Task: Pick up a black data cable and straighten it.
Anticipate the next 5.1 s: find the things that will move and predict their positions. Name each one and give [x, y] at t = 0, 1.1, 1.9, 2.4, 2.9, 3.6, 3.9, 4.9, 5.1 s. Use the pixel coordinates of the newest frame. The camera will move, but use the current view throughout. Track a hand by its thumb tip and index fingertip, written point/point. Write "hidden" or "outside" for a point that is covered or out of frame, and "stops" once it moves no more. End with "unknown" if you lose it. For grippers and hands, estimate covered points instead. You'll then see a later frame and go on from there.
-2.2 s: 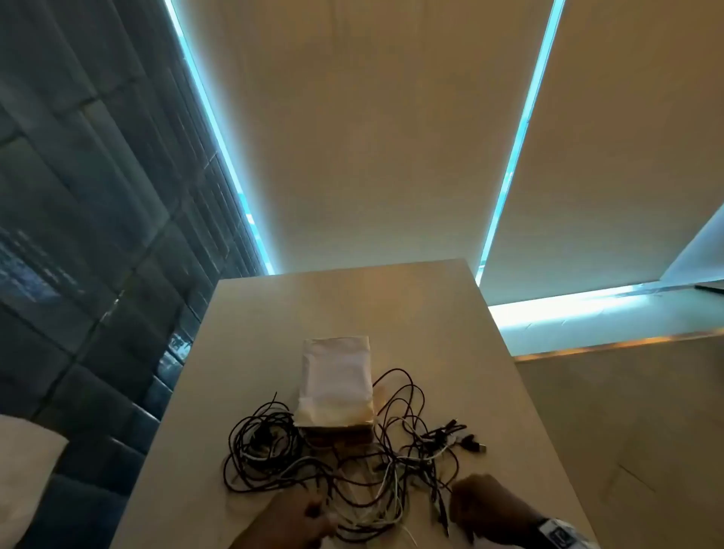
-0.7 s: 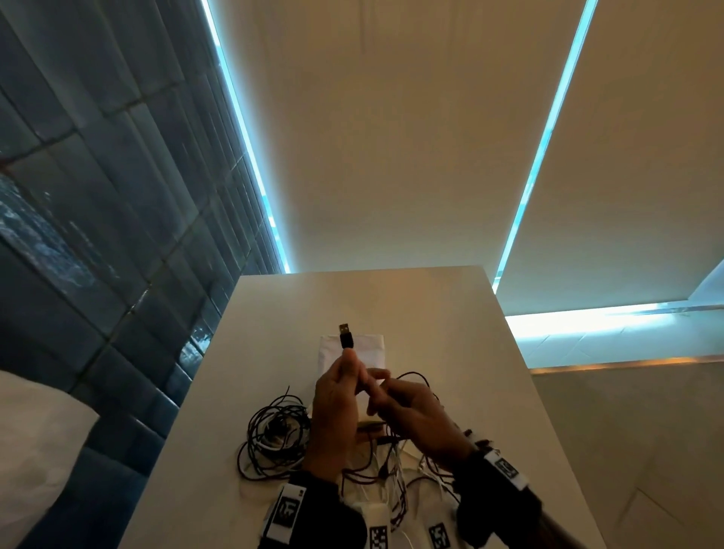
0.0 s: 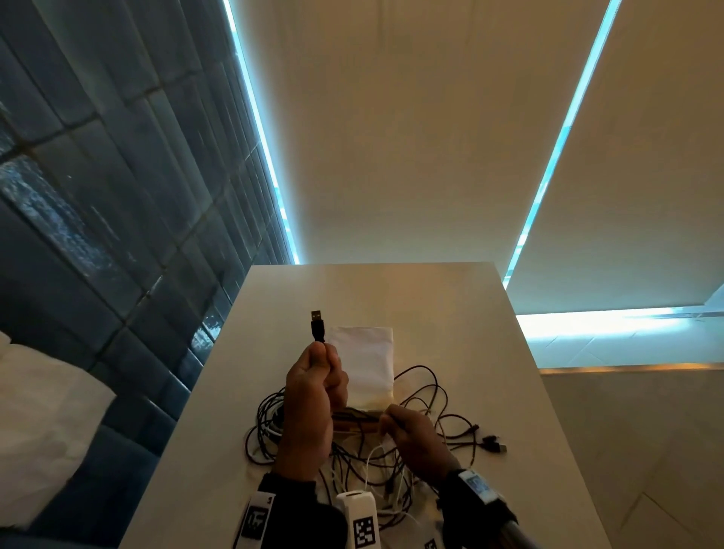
black USB data cable: [353, 412] [345, 398] [341, 412] [345, 369] [348, 379] [338, 384] [349, 364] [334, 378] [333, 377]
left hand: [320, 346]/[336, 365] [309, 342]/[322, 363] [302, 352]/[313, 370] [317, 364]/[333, 381] [302, 346]/[312, 362] [299, 350]/[308, 366] [303, 360]/[316, 376] [292, 350]/[303, 368] [290, 346]/[302, 366]
right hand: [382, 419]/[383, 437] [358, 405]/[363, 423] [384, 435]/[384, 453] [362, 374]/[359, 388] [350, 410]/[354, 431] [374, 429]/[376, 445] [373, 374]/[371, 387] [352, 424]/[355, 446] [355, 427]/[360, 450]

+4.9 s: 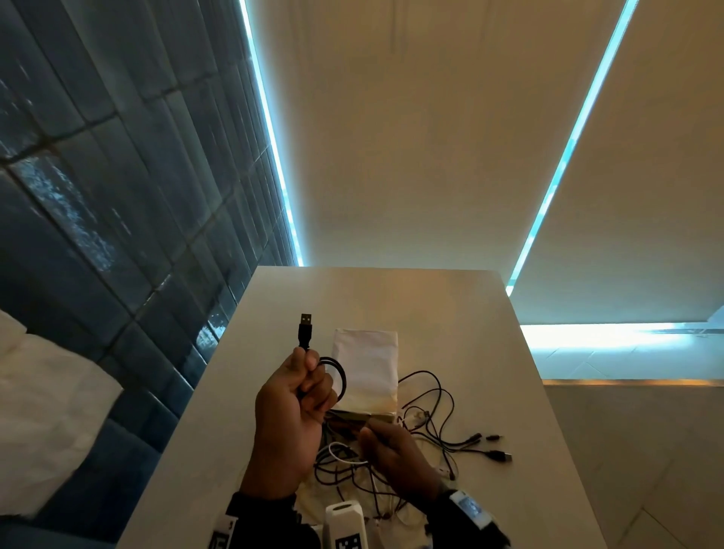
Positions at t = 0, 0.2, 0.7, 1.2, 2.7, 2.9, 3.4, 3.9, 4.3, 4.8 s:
black USB data cable: [342, 379] [341, 378] [341, 386] [323, 379] [360, 424] [364, 422] [403, 426] [397, 433] [406, 414] [385, 447]
left hand: [304, 350]/[315, 368] [302, 346]/[314, 366] [300, 355]/[314, 375] [290, 345]/[303, 360] [262, 329]/[269, 346] [313, 334]/[320, 352] [387, 356]/[390, 373] [339, 328]/[354, 343] [371, 334]/[387, 345] [298, 328]/[302, 338]
right hand: [358, 426]/[360, 449] [360, 430]/[365, 453] [367, 391]/[364, 401] [331, 401]/[328, 414] [653, 472]/[656, 496] unknown

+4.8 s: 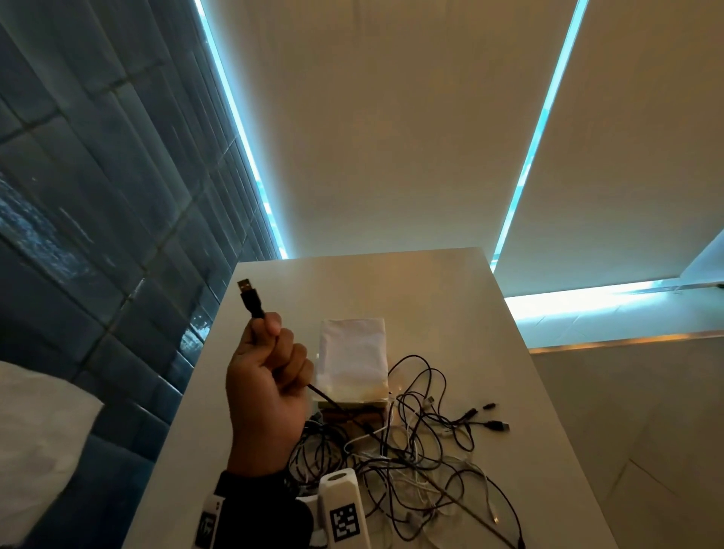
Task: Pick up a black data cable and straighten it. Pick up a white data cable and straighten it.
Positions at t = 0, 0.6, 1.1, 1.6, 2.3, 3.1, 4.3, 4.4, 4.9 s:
black USB data cable: [373, 437] [362, 446] [358, 450] [369, 443] [373, 440] [360, 427] [331, 406] [330, 406] [323, 415]
white data cable: [390, 458] [390, 458] [428, 464] [405, 421] [367, 378] [337, 361] [335, 363] [324, 371] [325, 381]
left hand: [275, 325]/[279, 335] [307, 334]/[317, 345] [311, 333]/[326, 348] [348, 337]/[367, 349] [355, 344]/[371, 358] [314, 330]/[333, 348] [307, 328]/[327, 345] [299, 327]/[312, 341] [292, 326]/[304, 350]

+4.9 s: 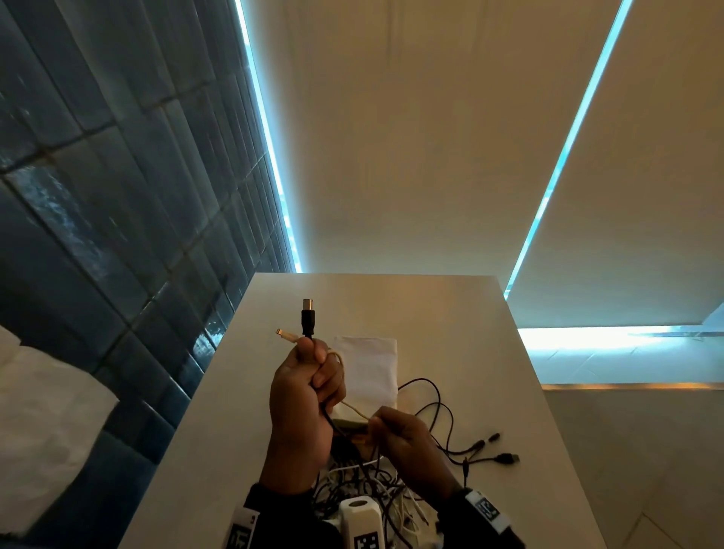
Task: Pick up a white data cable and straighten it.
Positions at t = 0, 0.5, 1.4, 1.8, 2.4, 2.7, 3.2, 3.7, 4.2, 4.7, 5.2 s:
black USB data cable: [337, 430] [328, 427] [336, 423] [334, 424] [327, 425] [325, 421] [328, 418] [323, 428] [316, 434] [319, 436] [330, 424]
white data cable: [343, 396] [342, 398] [355, 370] [353, 374] [346, 382] [345, 358] [338, 379] [339, 379] [338, 385] [332, 364] [345, 374]
left hand: [313, 339]/[323, 363] [314, 339]/[323, 363] [318, 335]/[332, 360] [320, 339]/[337, 365] [318, 343]/[333, 366] [313, 346]/[332, 367] [315, 345]/[330, 367] [304, 343]/[317, 364] [304, 345]/[321, 368] [310, 356]/[330, 373] [309, 343]/[323, 362]
right hand: [370, 418]/[373, 440] [389, 438]/[383, 454] [360, 402]/[360, 422] [374, 419]/[377, 438] [383, 411]/[382, 431] [361, 374]/[362, 387] [352, 398]/[348, 411] [365, 430]/[370, 451] [374, 430]/[374, 449] [355, 367]/[354, 381] [347, 406]/[346, 423]

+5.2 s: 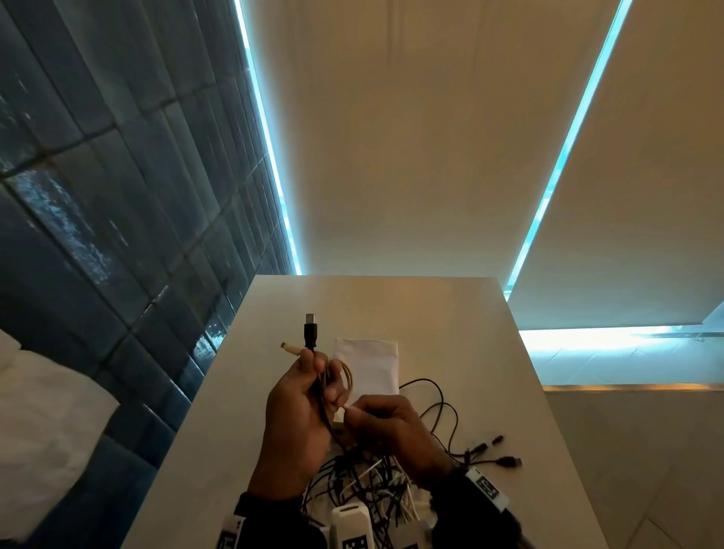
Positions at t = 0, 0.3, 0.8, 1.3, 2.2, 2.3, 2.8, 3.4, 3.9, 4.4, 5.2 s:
white data cable: [345, 379] [341, 380] [342, 379] [337, 366] [342, 376] [344, 376] [338, 386] [330, 383] [337, 368] [336, 371] [328, 382]
left hand: [309, 348]/[323, 367] [305, 348]/[316, 371] [311, 346]/[322, 373] [318, 355]/[337, 376] [303, 344]/[317, 371] [303, 345]/[317, 371] [307, 350]/[317, 373] [307, 353]/[326, 372] [298, 341]/[311, 364] [294, 345]/[307, 370] [303, 353]/[322, 373]
right hand: [347, 412]/[346, 428] [363, 433]/[365, 456] [375, 443]/[376, 465] [361, 375]/[358, 388] [362, 435]/[360, 451] [363, 435]/[364, 455] [378, 406]/[374, 419] [353, 382]/[348, 399] [348, 412]/[345, 430] [370, 428]/[373, 448] [337, 394]/[338, 414]

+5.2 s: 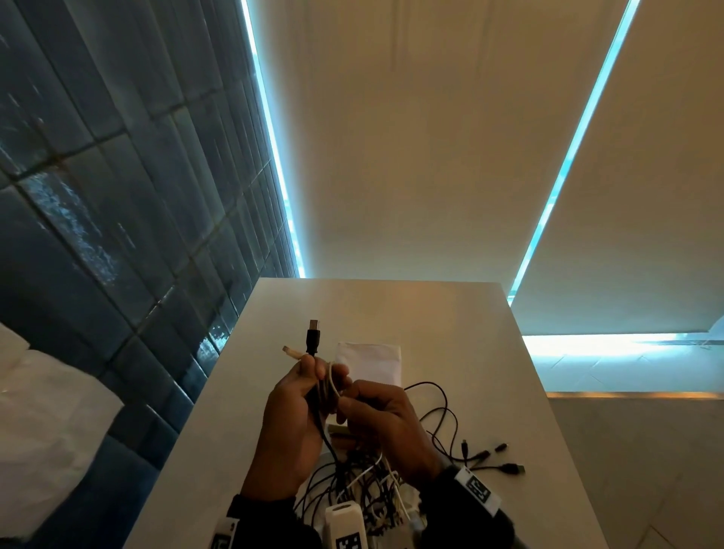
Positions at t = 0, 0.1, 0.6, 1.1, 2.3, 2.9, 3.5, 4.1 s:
black USB data cable: [325, 437] [326, 431] [325, 434] [320, 437] [328, 437] [316, 443] [308, 446] [319, 441]
white data cable: [331, 385] [327, 383] [340, 379] [335, 382] [337, 374] [321, 376] stops
left hand: [306, 355]/[325, 376] [301, 351]/[319, 372] [308, 352]/[320, 375] [305, 357]/[314, 378] [298, 351]/[310, 371] [284, 354]/[293, 375] [280, 349]/[294, 372] [288, 349]/[304, 369]
right hand: [340, 397]/[341, 418] [340, 402]/[339, 421] [357, 436]/[360, 452] [372, 450]/[373, 465] [349, 410]/[344, 428] [360, 440]/[359, 458] [375, 406]/[375, 420] [339, 405]/[330, 407]

